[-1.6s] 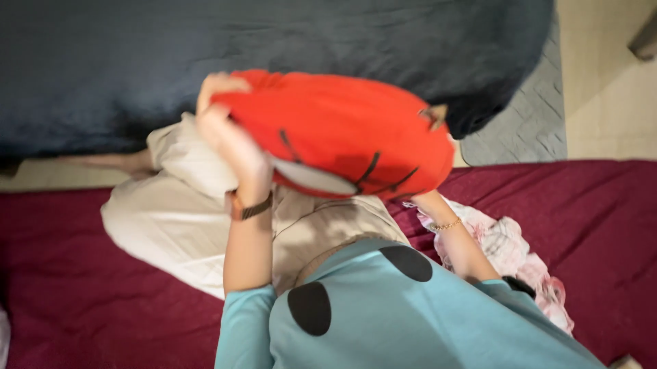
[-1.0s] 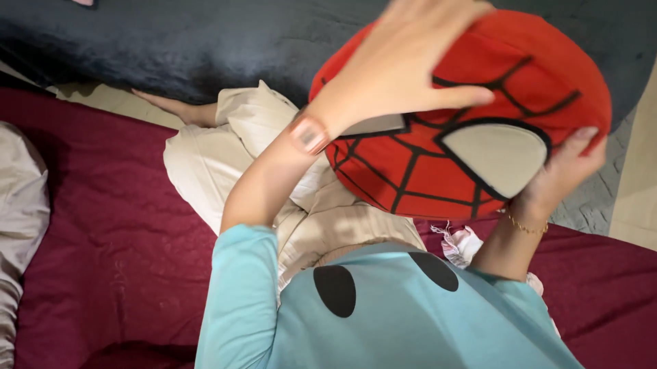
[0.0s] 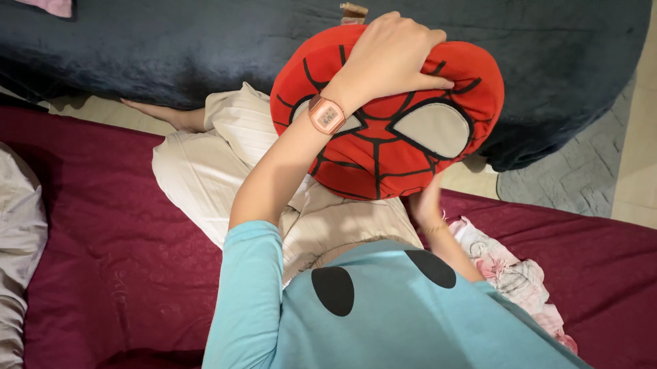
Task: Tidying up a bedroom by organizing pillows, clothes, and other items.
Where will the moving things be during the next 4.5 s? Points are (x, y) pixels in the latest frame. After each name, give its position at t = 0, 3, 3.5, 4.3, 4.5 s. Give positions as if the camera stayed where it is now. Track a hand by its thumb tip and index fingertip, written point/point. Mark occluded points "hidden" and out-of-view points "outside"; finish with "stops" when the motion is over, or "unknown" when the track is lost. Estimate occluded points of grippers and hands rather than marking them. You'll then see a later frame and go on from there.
red Spider-Man face cushion: (388, 115) outside outside outside outside
left hand: (450, 87)/(430, 48) outside outside outside outside

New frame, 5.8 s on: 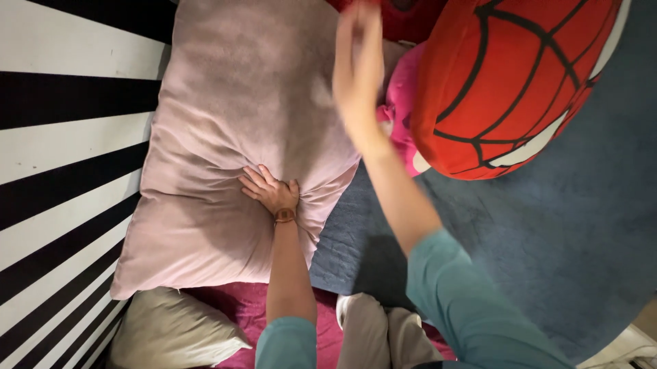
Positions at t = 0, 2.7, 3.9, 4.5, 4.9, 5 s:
red Spider-Man face cushion: (513, 77) hidden outside stops
left hand: (291, 172)/(258, 162) (301, 172)/(268, 159) (315, 252)/(303, 230) (397, 365)/(385, 352) (506, 366)/(485, 348) (510, 368)/(489, 350)

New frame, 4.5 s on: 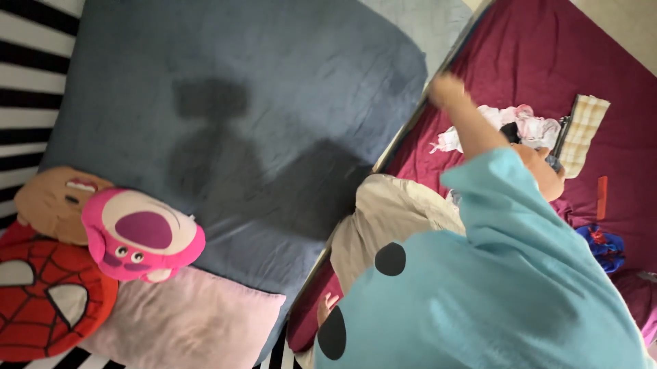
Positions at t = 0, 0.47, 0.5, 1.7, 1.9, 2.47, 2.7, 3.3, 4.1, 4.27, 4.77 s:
left hand: (317, 280)/(323, 275) (309, 219)/(313, 216) (309, 218)/(312, 215) (384, 129)/(376, 135) (390, 119)/(381, 127) (450, 77)/(436, 86) (445, 76)/(431, 86) outside outside outside outside

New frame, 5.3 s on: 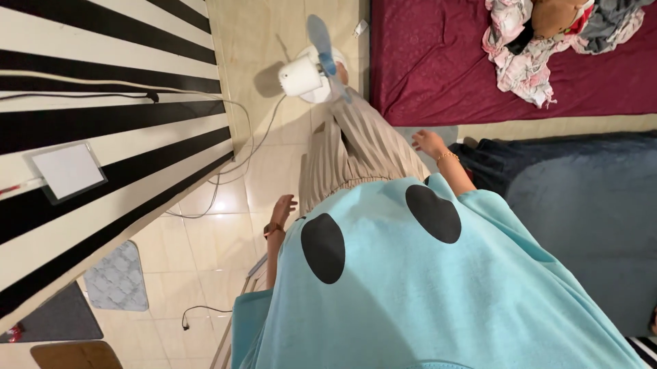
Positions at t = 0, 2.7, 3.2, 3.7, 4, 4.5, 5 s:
small white charger plug: (360, 28) outside outside outside hidden hidden hidden
right hand: (412, 134)/(412, 137) outside outside outside outside outside outside

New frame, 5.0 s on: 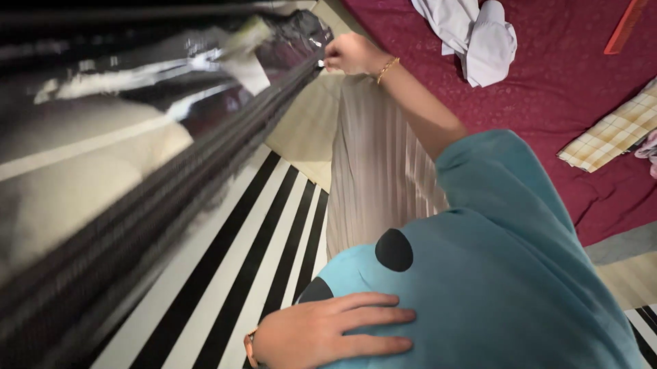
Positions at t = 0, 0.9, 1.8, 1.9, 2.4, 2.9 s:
clear zippered storage bag with black trim: (154, 138) (143, 130) (136, 139) stops
left hand: outside/(399, 339) outside/(389, 341) outside/(382, 333) outside/(384, 333) stops
right hand: (327, 61)/(326, 66) (317, 26)/(328, 29) (327, 35)/(333, 35) (325, 39)/(331, 38) (331, 42)/(331, 35) (312, 58)/(304, 51)

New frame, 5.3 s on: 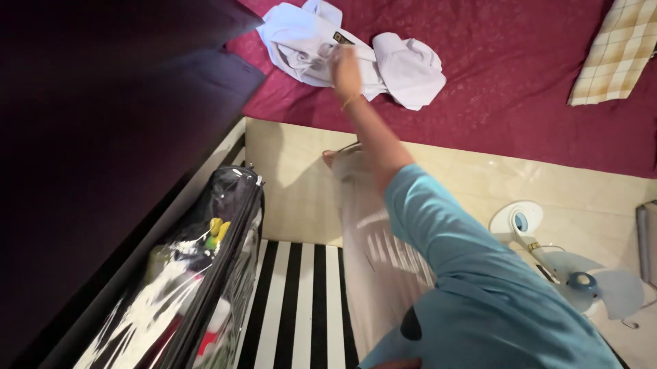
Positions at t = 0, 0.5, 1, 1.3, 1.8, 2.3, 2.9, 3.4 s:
white collared shirt: (349, 56) (348, 75) (393, 96) (487, 197) (558, 314) outside outside outside
right hand: (334, 54)/(336, 44) (342, 93)/(351, 84) (410, 135)/(417, 135) (524, 222)/(538, 222) (641, 347)/(646, 342) outside outside outside

